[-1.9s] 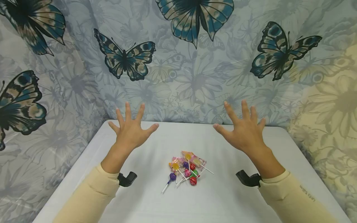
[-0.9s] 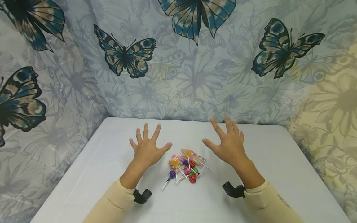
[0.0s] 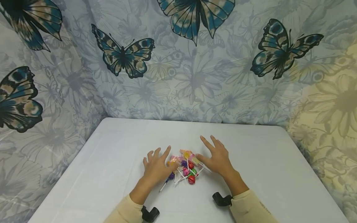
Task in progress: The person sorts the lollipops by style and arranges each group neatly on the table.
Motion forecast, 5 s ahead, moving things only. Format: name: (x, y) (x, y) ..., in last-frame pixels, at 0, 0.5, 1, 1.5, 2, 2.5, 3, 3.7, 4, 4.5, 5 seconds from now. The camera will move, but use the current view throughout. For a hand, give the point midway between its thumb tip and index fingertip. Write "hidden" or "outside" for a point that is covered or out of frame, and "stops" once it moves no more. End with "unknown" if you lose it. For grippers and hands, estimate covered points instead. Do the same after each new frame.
flat orange lollipop in wrapper: (175, 165) (175, 165) (174, 165) (174, 165) (174, 163) (172, 158) (167, 146) (164, 132) stops
left hand: (179, 155) (182, 163) (182, 166) (180, 168) (178, 165) (176, 160) (170, 148) (166, 133) stops
right hand: (204, 147) (201, 155) (199, 162) (199, 165) unknown

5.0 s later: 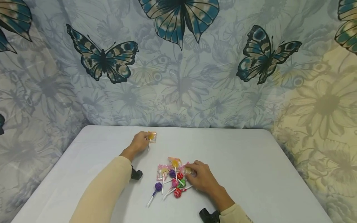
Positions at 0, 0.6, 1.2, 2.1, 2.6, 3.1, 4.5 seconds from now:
flat yellow lollipop in pink wrapper: (189, 170) (188, 168) (187, 162) (186, 142) (178, 131) (171, 128) (169, 138)
right hand: (190, 172) (193, 169) (194, 163) (193, 143) (185, 132) (177, 128) (175, 136)

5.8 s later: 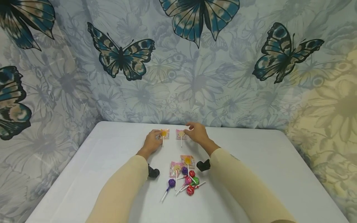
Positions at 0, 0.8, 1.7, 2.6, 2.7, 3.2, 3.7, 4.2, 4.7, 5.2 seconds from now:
flat orange lollipop in wrapper: (187, 161) (187, 161) (187, 161) (187, 161) (187, 161) (187, 160) (187, 160) (187, 159) (190, 153) (195, 143)
right hand: (190, 128) (200, 121) (202, 139) (195, 153) (194, 155) (191, 159) (189, 161) (190, 161) (194, 154) (199, 143)

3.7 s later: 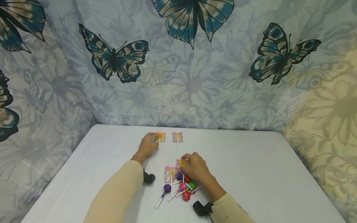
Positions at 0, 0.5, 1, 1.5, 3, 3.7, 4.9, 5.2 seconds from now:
flat orange lollipop in wrapper: (182, 164) (183, 163) (186, 156) (190, 146) (193, 136) stops
right hand: (186, 164) (186, 165) (190, 158) (195, 146) (198, 135) stops

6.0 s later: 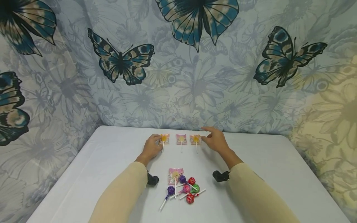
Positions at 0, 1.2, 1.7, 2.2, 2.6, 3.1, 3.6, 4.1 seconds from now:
right hand: (206, 133) (205, 144) (193, 154) (182, 160) (179, 168) (178, 172) (178, 176) (178, 179)

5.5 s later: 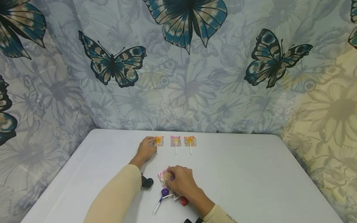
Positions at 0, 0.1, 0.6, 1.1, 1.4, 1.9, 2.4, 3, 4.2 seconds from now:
flat yellow lollipop in pink wrapper: (166, 177) (166, 176) (166, 170) (168, 165) (171, 162) (175, 157) (189, 146) (202, 132) (205, 135)
right hand: (171, 177) (172, 176) (172, 171) (174, 166) (177, 163) (182, 158) (196, 146) (209, 132) (212, 134)

